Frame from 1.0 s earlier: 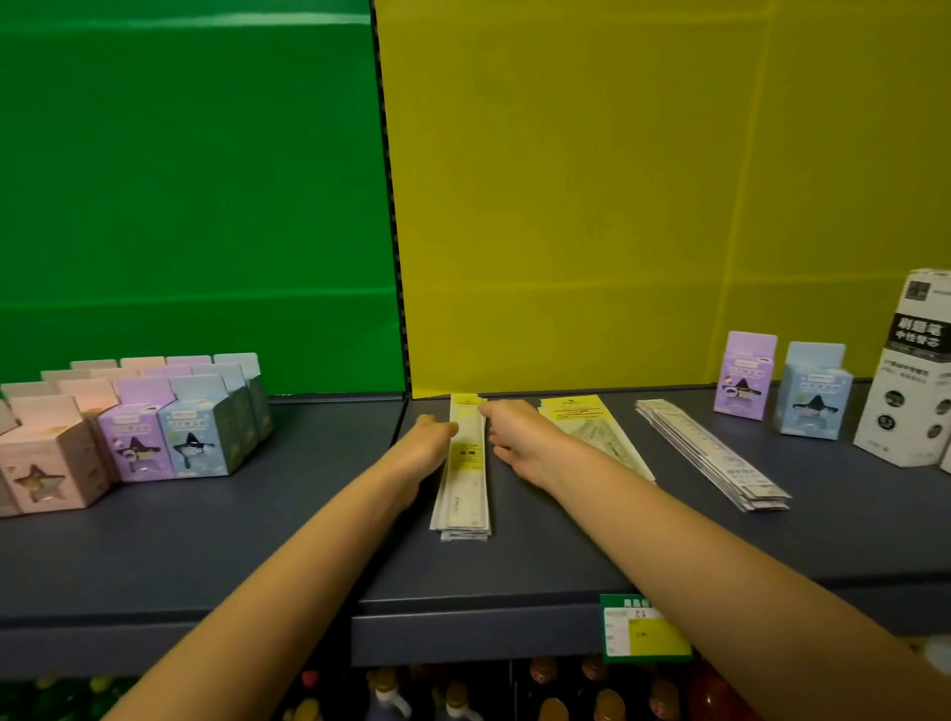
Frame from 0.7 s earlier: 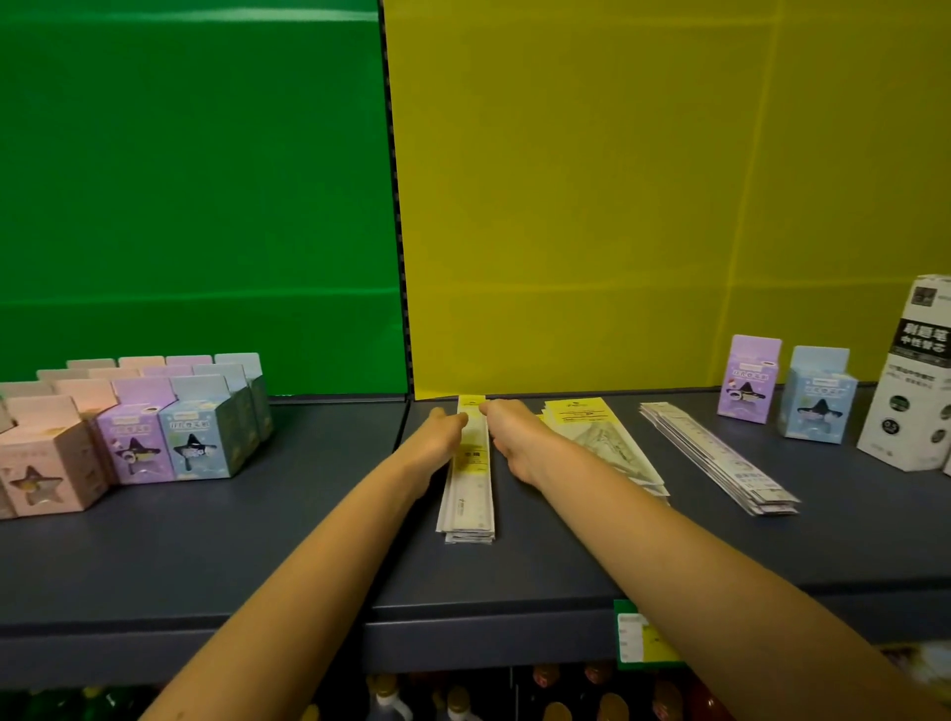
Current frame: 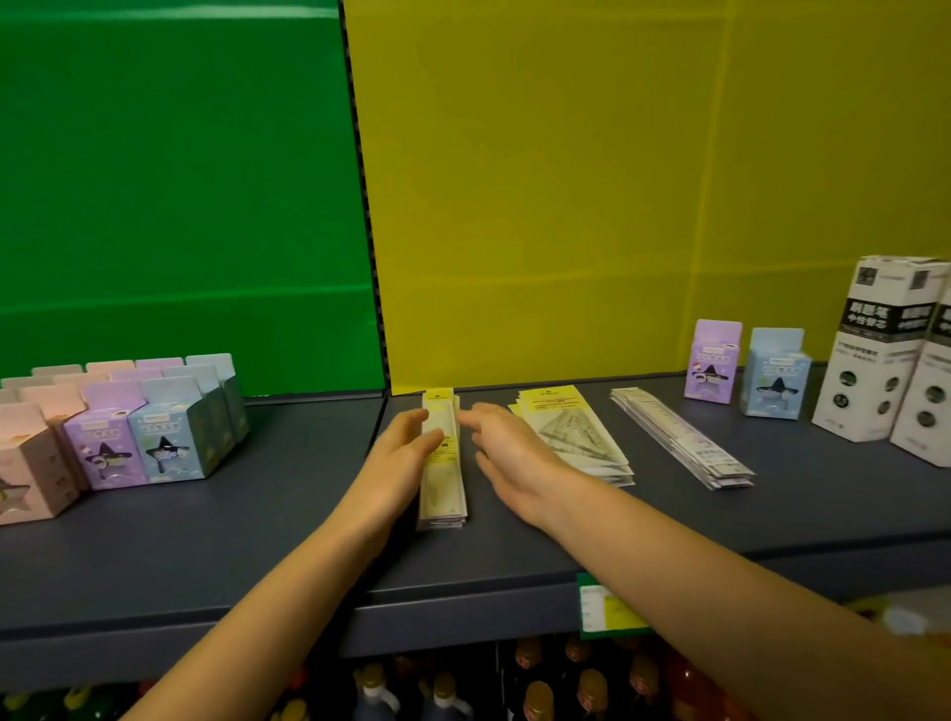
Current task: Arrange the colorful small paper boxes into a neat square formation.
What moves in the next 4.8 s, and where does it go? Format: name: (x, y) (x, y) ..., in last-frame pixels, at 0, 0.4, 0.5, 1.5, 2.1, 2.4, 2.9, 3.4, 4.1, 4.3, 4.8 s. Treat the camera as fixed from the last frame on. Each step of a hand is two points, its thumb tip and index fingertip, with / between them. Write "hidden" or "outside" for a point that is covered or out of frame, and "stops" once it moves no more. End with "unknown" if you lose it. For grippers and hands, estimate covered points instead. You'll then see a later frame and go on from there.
small purple box with star window: (712, 363) (712, 363) (712, 363) (661, 309) (133, 499) outside (56, 486) (79, 463) stops
small blue box with star window: (774, 376) (774, 376) (764, 375) (718, 345) (372, 438) (207, 490) (186, 460) (165, 452) (144, 453) stops
left hand: (442, 422)/(441, 401) (595, 363)/(597, 362) (647, 367)/(642, 349) (664, 327)/(643, 295) (157, 520)/(109, 452) outside (49, 476)/(27, 417) (62, 450)/(76, 395) outside outside outside
right hand: (458, 415)/(457, 407) (721, 363)/(709, 330) (751, 359)/(752, 308) (721, 346)/(723, 302) (351, 450)/(348, 374) (160, 506)/(175, 416) (147, 454)/(158, 395) (139, 441)/(144, 386) (111, 410)/(180, 365) (187, 384)/(236, 389) (202, 388)/(156, 414)

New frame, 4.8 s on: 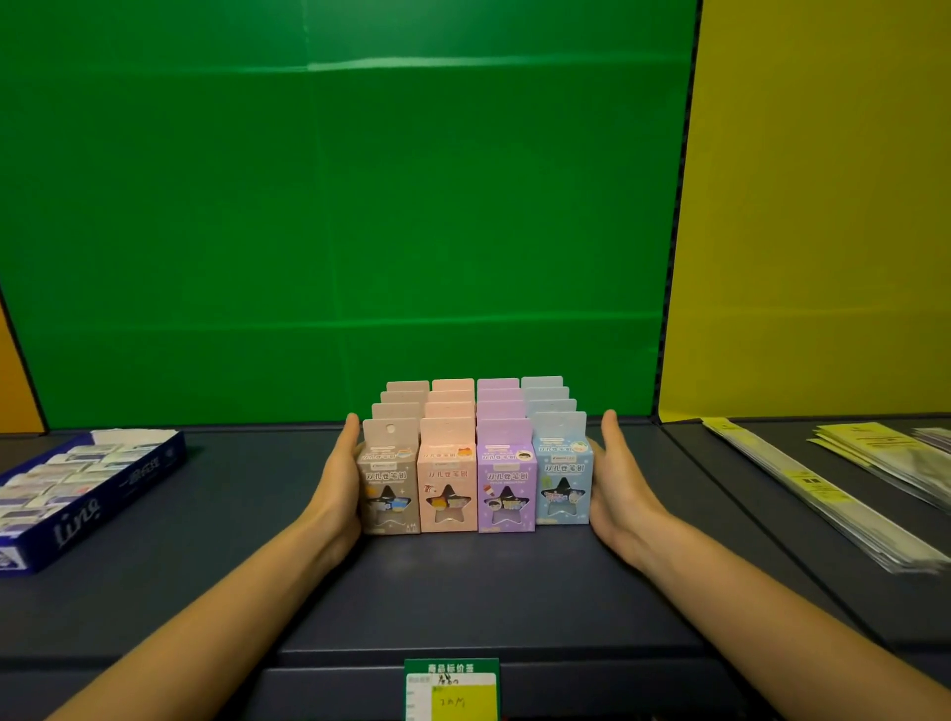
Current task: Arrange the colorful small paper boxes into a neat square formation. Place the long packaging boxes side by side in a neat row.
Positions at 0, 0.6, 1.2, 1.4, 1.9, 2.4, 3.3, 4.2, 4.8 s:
left hand: (357, 413)/(411, 436) (331, 407)/(339, 404) outside/(920, 709) outside outside outside outside outside outside
right hand: (600, 411)/(537, 434) (625, 421)/(613, 429) outside outside unknown

